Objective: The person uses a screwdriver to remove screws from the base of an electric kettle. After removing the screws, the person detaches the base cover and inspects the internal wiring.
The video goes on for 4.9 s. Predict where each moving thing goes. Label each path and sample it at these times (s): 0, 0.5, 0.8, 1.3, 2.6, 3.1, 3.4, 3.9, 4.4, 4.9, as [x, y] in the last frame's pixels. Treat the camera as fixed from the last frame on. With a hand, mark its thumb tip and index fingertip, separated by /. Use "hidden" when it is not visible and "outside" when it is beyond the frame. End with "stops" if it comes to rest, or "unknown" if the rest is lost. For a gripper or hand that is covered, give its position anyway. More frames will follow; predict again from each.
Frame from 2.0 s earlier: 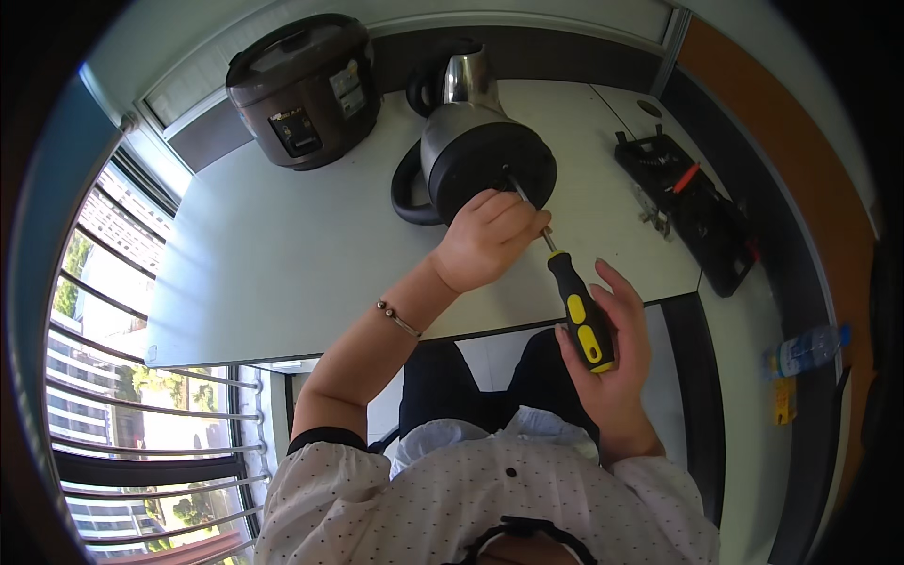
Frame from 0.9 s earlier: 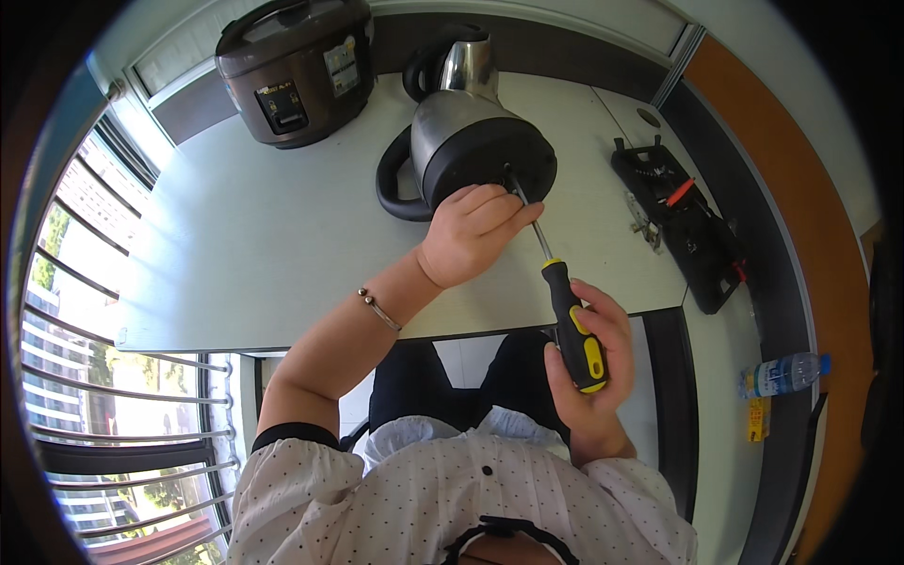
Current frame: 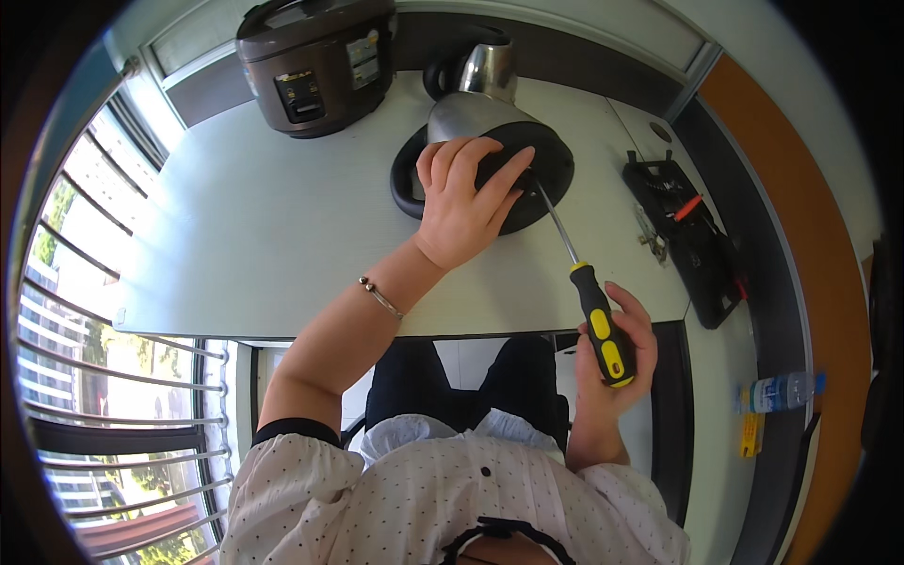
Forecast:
black and yellow screwdriver: [586, 282] [585, 279] [581, 282] [563, 288] [588, 278] [569, 285] [556, 284] [545, 286] [540, 294] [549, 290]
left hand: [510, 192]/[529, 154] [486, 173]/[512, 136] [497, 182]/[527, 155] [523, 228]/[550, 213] [489, 175]/[498, 121] [489, 177]/[520, 147] [494, 201]/[533, 191] [506, 206]/[527, 199] [512, 214]/[522, 201] [516, 210]/[531, 197]
right hand: [577, 337]/[613, 312] [584, 336]/[602, 310] [580, 341]/[595, 317] [554, 350]/[570, 330] [580, 334]/[609, 321] [569, 354]/[567, 338] [559, 358]/[556, 337] [531, 363]/[538, 343] [519, 363]/[539, 339] [540, 362]/[544, 344]

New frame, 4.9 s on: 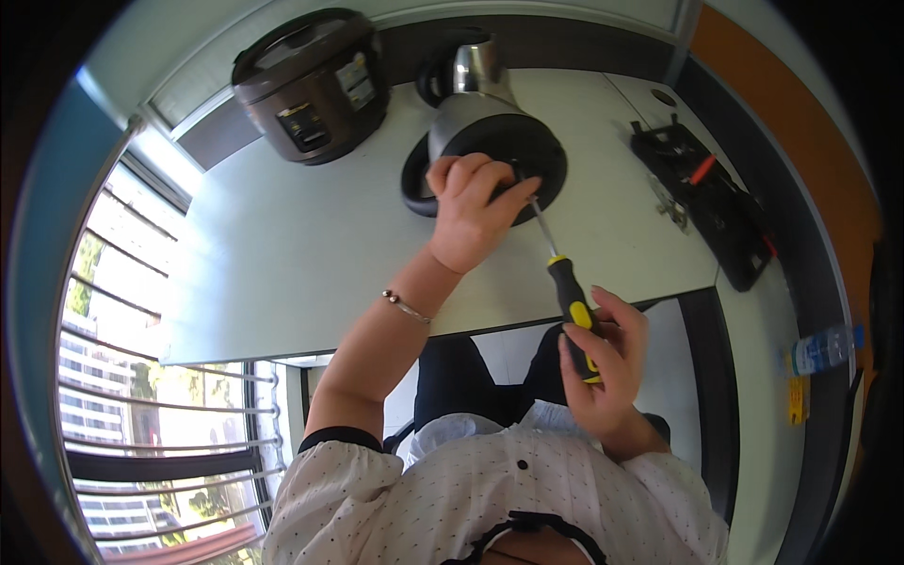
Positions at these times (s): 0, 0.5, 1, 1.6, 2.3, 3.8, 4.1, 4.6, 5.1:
black and yellow screwdriver: [562, 273] [561, 273] [551, 277] [547, 275] [552, 276] [566, 282] [571, 289] [599, 304] [610, 311]
left hand: [523, 200]/[532, 185] [520, 201]/[529, 187] [515, 199]/[524, 186] [513, 197]/[516, 185] [512, 196]/[523, 184] [508, 189]/[512, 164] [501, 184]/[508, 162] [497, 166]/[500, 157] [497, 162]/[497, 159]
right hand: [565, 346]/[563, 327] [567, 356]/[568, 329] [550, 352]/[554, 326] [525, 357]/[554, 322] [534, 354]/[556, 318] [557, 350]/[573, 326] [565, 354]/[585, 328] [587, 366]/[613, 345] [594, 370]/[620, 347]

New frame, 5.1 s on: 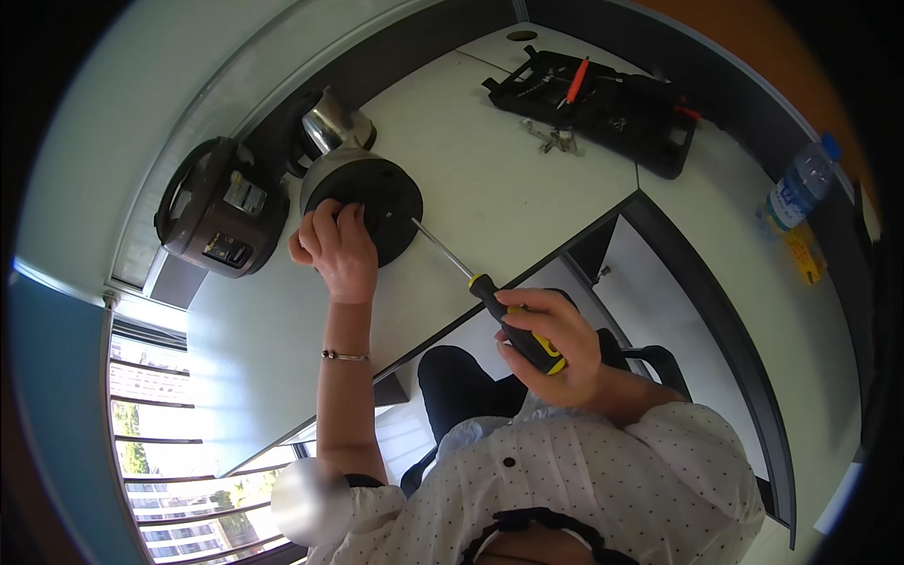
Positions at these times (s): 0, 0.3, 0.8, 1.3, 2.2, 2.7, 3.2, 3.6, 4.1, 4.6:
black and yellow screwdriver: [486, 290] [485, 287] [449, 277] [433, 275] [432, 277] [432, 278] [432, 276] [436, 277] stops
right hand: [504, 350]/[507, 320] [509, 346]/[510, 316] [479, 332]/[475, 300] [462, 326]/[456, 298] unknown

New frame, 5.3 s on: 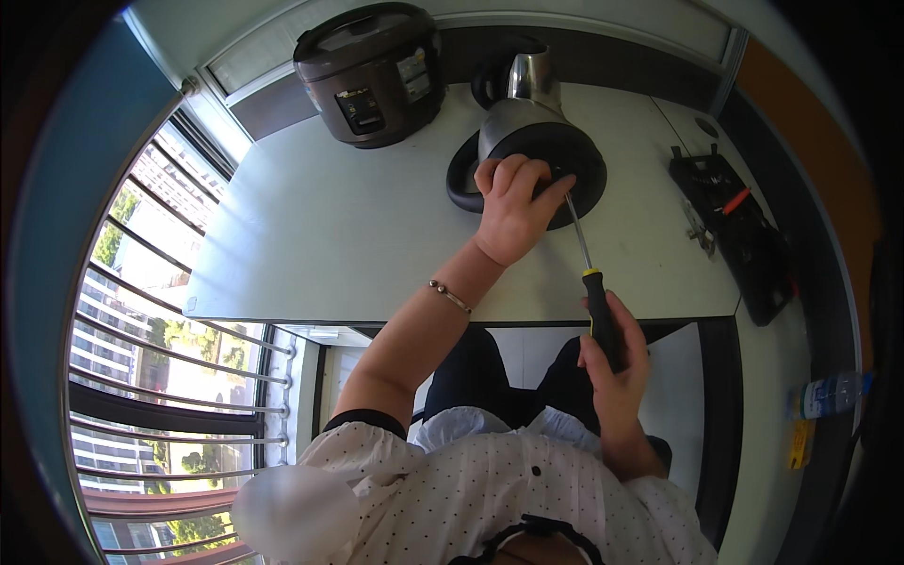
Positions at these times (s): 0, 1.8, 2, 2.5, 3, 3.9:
black and yellow screwdriver: [593, 282] [594, 304] [622, 317] [673, 320] [664, 320] [608, 301]
left hand: [557, 198]/[569, 187] [540, 195]/[545, 188] [555, 203]/[556, 198] [609, 253]/[607, 249] [604, 220]/[613, 212] [593, 237]/[593, 258]
right hand: [585, 343]/[604, 296] [585, 355]/[609, 312] [614, 366]/[635, 327] [659, 364]/[682, 336] [651, 361]/[671, 334] [598, 352]/[618, 321]

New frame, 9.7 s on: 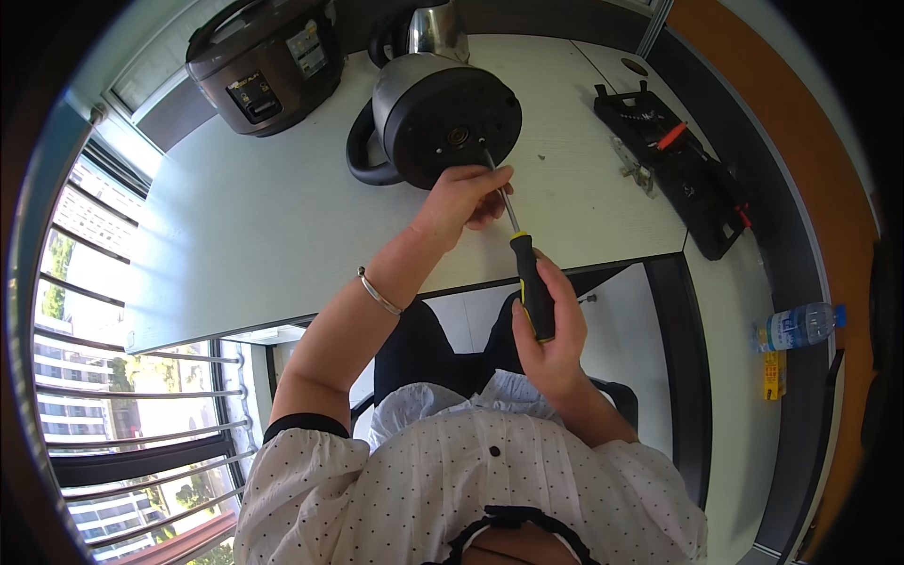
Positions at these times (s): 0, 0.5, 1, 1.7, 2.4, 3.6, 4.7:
black and yellow screwdriver: [523, 243] [519, 240] [539, 230] [533, 236] [525, 241] [511, 245] [506, 246]
left hand: [508, 166]/[506, 193] [507, 162]/[511, 189] [435, 145]/[379, 108] [420, 154]/[380, 106] [413, 153]/[382, 103] [499, 170]/[506, 189] [496, 163]/[502, 182]
right hand: [519, 307]/[535, 266] [516, 296]/[542, 251] [539, 281]/[556, 239] [542, 283]/[558, 244] [529, 293]/[547, 247] [521, 300]/[518, 248] [494, 313]/[521, 255]

